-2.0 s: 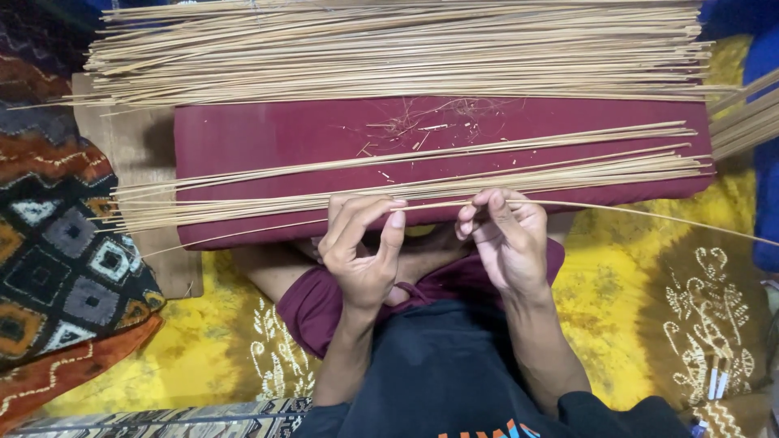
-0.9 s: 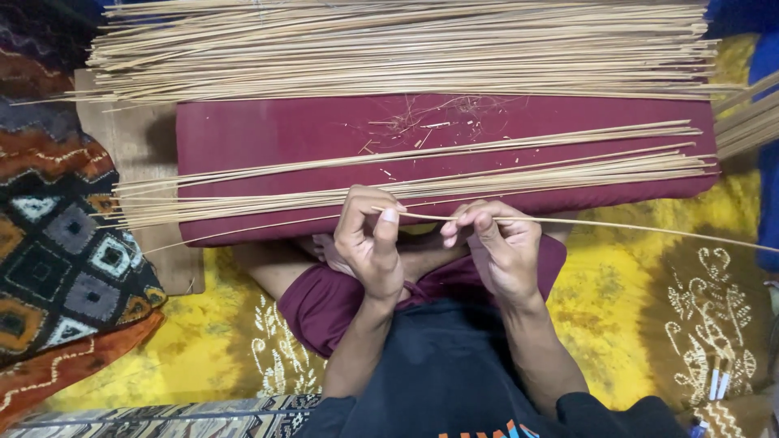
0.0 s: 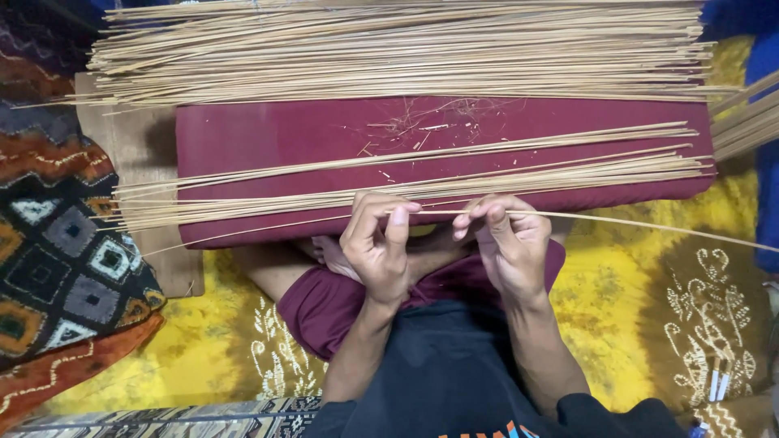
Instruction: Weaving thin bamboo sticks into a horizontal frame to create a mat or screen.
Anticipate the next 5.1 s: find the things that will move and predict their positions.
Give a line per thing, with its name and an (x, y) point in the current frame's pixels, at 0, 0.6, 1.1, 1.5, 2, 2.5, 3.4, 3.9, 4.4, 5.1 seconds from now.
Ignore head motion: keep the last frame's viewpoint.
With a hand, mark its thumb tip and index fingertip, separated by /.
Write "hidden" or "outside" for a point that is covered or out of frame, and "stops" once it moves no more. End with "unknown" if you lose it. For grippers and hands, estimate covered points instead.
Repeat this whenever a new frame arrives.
long thin bamboo stick: (578, 217) (576, 217) (576, 221) (576, 226) (585, 215) (587, 215) (586, 208) (586, 214) (576, 221) (551, 235)
left hand: (403, 205)/(418, 212) (400, 209)/(417, 209) (398, 215)/(420, 214) (402, 214)/(416, 209) (416, 213)/(426, 214) (413, 211)/(425, 215) (419, 211)/(429, 214) (406, 209)/(420, 214) (372, 205)/(387, 213) (431, 210)/(432, 211)
right hand: (496, 207)/(474, 218) (497, 206)/(476, 218) (499, 212)/(475, 223) (495, 217)/(475, 226) (446, 226)/(440, 219) (446, 226)/(445, 231) (445, 216)/(442, 220) (457, 225)/(457, 227) (513, 213)/(496, 196) (486, 219)/(468, 220)

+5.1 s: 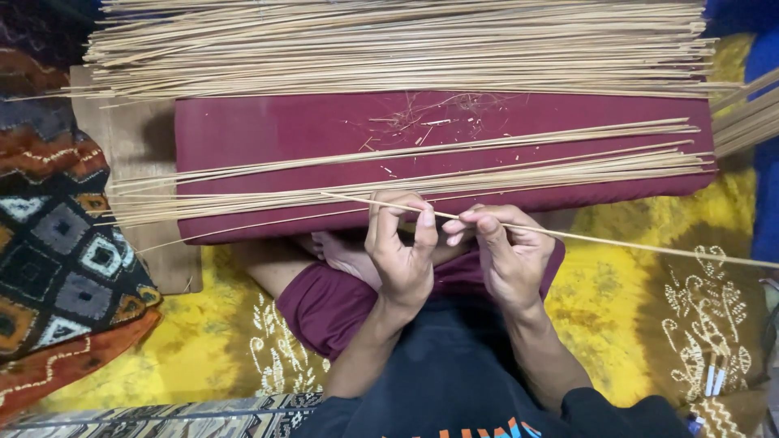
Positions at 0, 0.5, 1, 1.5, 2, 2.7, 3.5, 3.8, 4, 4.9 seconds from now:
long thin bamboo stick: (550, 232) (544, 222) (523, 211) (503, 203) (485, 213) (481, 216) (468, 210) (468, 211) (468, 211) (456, 212)
left hand: (430, 208)/(430, 209) (435, 212)/(435, 212) (387, 203)/(398, 218) (375, 203)/(389, 208) (408, 207)/(410, 207) (410, 212)/(412, 212) (440, 210)/(417, 212) (440, 211)/(417, 212) (436, 210)/(414, 212) (417, 211)/(397, 219)
right hand: (485, 216)/(467, 218) (476, 212)/(459, 215) (483, 204)/(458, 214) (487, 197)/(468, 200) (472, 213)/(462, 210) (491, 199)/(467, 215) (477, 216)/(452, 209) (475, 215)/(453, 211) (470, 218)/(450, 211) (451, 219)/(441, 217)

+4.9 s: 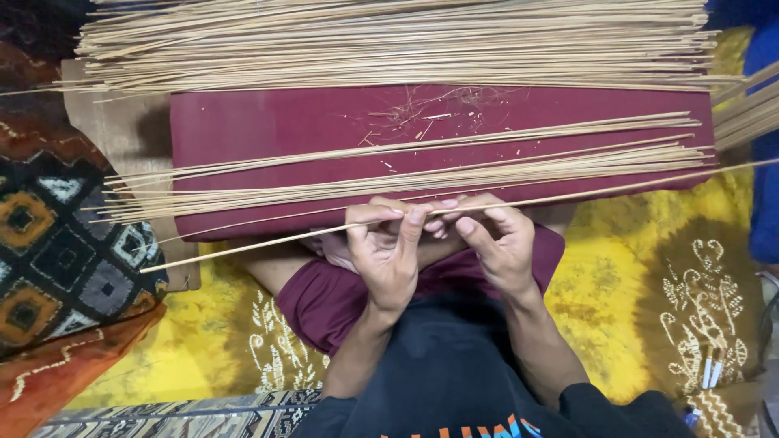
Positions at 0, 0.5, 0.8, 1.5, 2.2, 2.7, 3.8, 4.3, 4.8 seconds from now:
long thin bamboo stick: (460, 209) (457, 213) (456, 210) (445, 207) (422, 204) (435, 206) (411, 210) (392, 208) (390, 212)
left hand: (421, 209)/(400, 217) (415, 209)/(395, 219) (405, 205)/(384, 214) (417, 196)/(380, 205) (435, 201)/(375, 207) (435, 205)/(386, 206) (393, 198)/(372, 200) (391, 196)/(364, 199) (395, 203)/(382, 213)
right hand: (455, 216)/(445, 215) (456, 211)/(441, 226) (442, 222)/(433, 227) (471, 207)/(454, 210) (481, 195)/(461, 201) (492, 196)/(470, 205) (454, 213)/(445, 209) (499, 192)/(482, 190) (442, 222)/(436, 202)

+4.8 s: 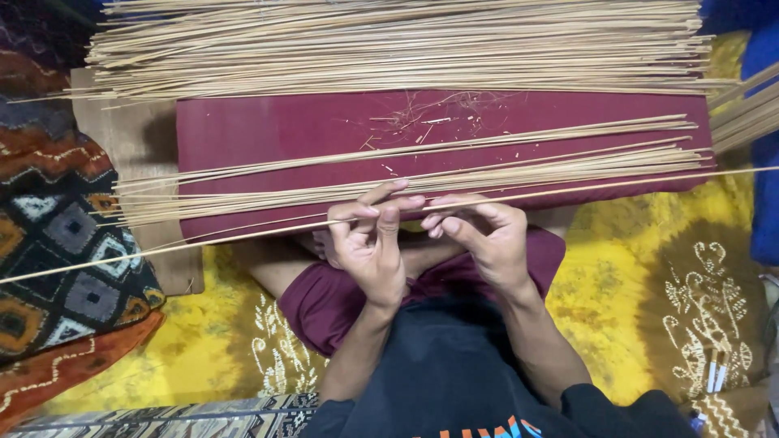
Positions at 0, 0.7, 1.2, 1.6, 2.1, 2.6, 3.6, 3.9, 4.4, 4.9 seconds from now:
long thin bamboo stick: (389, 213) (387, 206) (388, 203) (389, 206) (387, 202) (388, 201) (398, 198) (402, 197) (404, 197) (409, 196)
left hand: (394, 204)/(382, 214) (387, 199)/(373, 212) (376, 199)/(361, 210) (388, 196)/(372, 210) (378, 195)/(362, 206) (379, 194)/(362, 207) (384, 194)/(368, 201) stops
right hand: (442, 222)/(435, 203) (457, 211)/(455, 209) (500, 190)/(491, 189) (460, 201)/(453, 192) (485, 193)/(481, 193) (488, 198)/(479, 183) (482, 186)/(470, 190) (467, 203)/(456, 206) (434, 230)/(430, 242) (445, 221)/(441, 225)

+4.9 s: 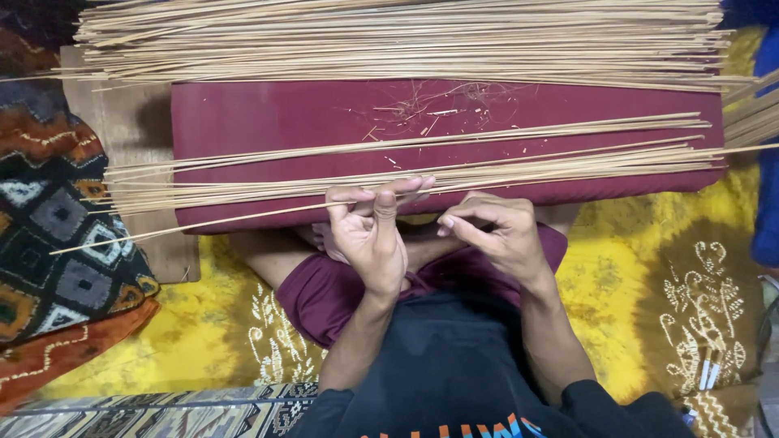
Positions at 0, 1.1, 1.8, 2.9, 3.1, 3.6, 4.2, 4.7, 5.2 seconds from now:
long thin bamboo stick: (414, 192) (399, 187) (409, 167) (394, 177) (394, 177) (394, 182) stops
left hand: (386, 187)/(370, 196) (418, 186)/(391, 180) (405, 184)/(373, 168) (427, 171)/(420, 173) (403, 171)/(399, 172) (432, 173)/(414, 177) (430, 179)/(409, 183) (431, 178)/(404, 178) (438, 190)/(406, 173)
right hand: (449, 219)/(444, 223) (535, 171)/(518, 175) (576, 160)/(558, 163) (489, 179)/(491, 183) (468, 157)/(482, 108) (498, 177)/(491, 171) (483, 189)/(484, 182) (483, 180)/(484, 179) (507, 175)/(502, 180)

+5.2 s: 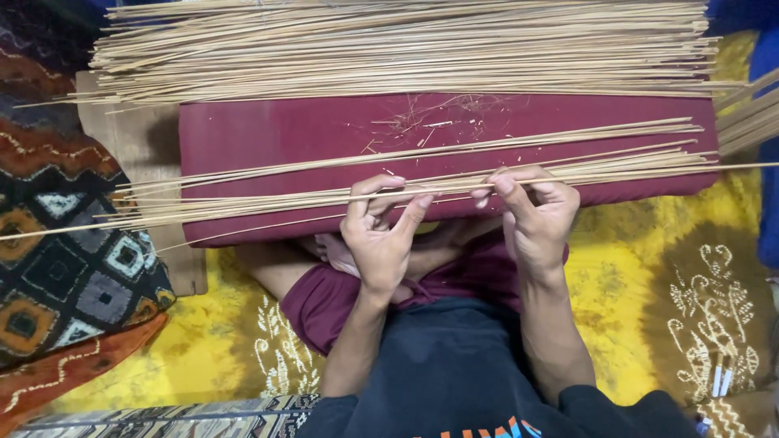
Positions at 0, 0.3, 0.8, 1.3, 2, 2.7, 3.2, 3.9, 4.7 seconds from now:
long thin bamboo stick: (389, 195) (389, 194) (392, 190) (422, 181) (419, 187) (403, 193) stops
left hand: (433, 196)/(401, 180) (452, 204)/(439, 182) (410, 183)/(419, 178) (406, 190)/(425, 195) (411, 187)/(419, 189) (428, 191)/(423, 189) (398, 193)/(402, 187) (384, 189)/(388, 185) (372, 186)/(376, 190)
right hand: (500, 180)/(495, 185) (501, 180)/(496, 183) (491, 182)/(488, 183) (506, 175)/(495, 178) (516, 177)/(508, 181) (513, 178)/(506, 183) (532, 172)/(521, 179) stops

